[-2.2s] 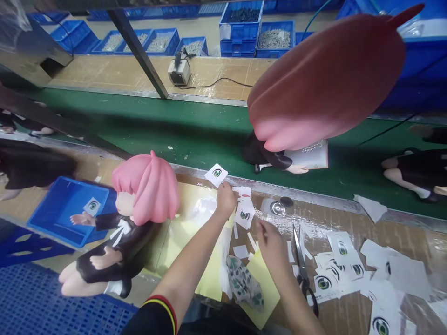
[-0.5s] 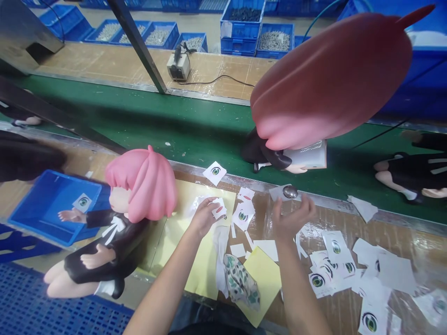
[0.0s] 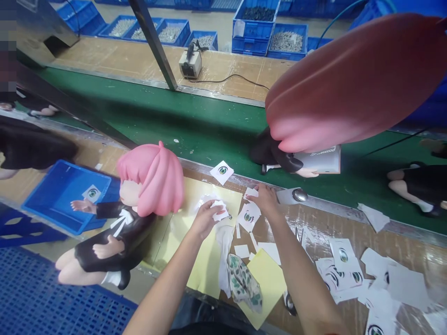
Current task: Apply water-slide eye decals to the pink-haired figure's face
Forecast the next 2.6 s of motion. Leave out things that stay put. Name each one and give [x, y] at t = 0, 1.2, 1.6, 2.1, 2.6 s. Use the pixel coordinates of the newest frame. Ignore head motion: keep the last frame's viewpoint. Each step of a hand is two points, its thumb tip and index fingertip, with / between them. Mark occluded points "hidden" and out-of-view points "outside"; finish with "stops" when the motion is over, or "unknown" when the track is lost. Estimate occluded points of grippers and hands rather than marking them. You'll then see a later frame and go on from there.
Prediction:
small stack of mouth decals: [220, 211] [232, 223] [223, 221] [229, 200] hidden
single mouth decal: [251, 194] [251, 206] [254, 206] [260, 206] [291, 214]
left hand: [225, 206]/[219, 202] [238, 205]/[242, 209] [228, 205]/[226, 209] [236, 189]/[236, 191] [266, 185]/[261, 179]
right hand: [249, 190]/[255, 187] [247, 206]/[249, 197] [250, 205]/[256, 201] [259, 205]/[261, 205] [286, 225]/[279, 223]

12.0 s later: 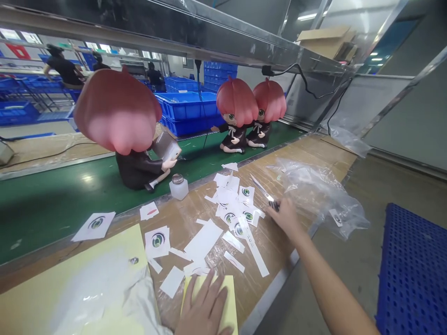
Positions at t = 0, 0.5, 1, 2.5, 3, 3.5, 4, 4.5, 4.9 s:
small yellow sheet: [210, 305] [206, 321] outside outside stops
pile of decal paper scraps: [235, 209] [232, 210] [224, 231] [214, 243] [217, 238] [211, 239] [213, 234] [222, 230] [217, 235]
right hand: [267, 204]/[273, 203] [225, 183]/[229, 175] [216, 199]/[217, 189] [158, 278]/[150, 256] [162, 253]/[160, 246] [174, 291]/[164, 282] [187, 271]/[178, 264] [194, 229]/[193, 219] [185, 268]/[182, 252]

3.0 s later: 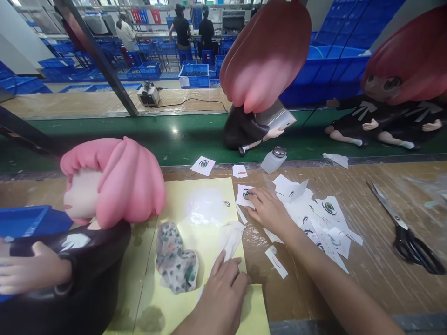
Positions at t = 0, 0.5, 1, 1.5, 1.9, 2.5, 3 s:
small yellow sheet: [251, 311] [251, 311] [251, 311] [251, 311] [251, 311] [257, 326] outside
left hand: [235, 283]/[248, 285] [235, 283]/[247, 286] [234, 277]/[247, 281] [234, 278]/[248, 283] [237, 281]/[251, 287] [240, 284]/[254, 293] [259, 331]/outside
right hand: [249, 204]/[246, 197] [259, 237]/[252, 227] [272, 231]/[264, 220] [278, 199]/[278, 189] [266, 227]/[266, 213] [293, 246]/[292, 241] [308, 270]/[291, 252]

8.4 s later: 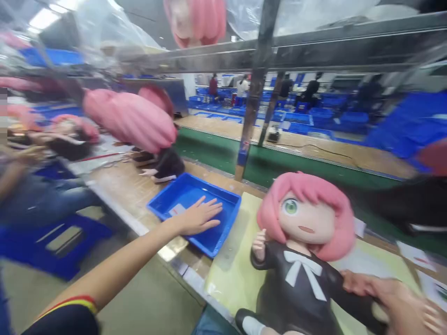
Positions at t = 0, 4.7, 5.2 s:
pink-haired figure in black dress: [302, 261] [296, 242] [296, 242]
green eye decal: [177, 210] [209, 217] [208, 218]
left hand: [219, 223]/[225, 211] [205, 218]/[204, 208] [208, 219]/[206, 212]

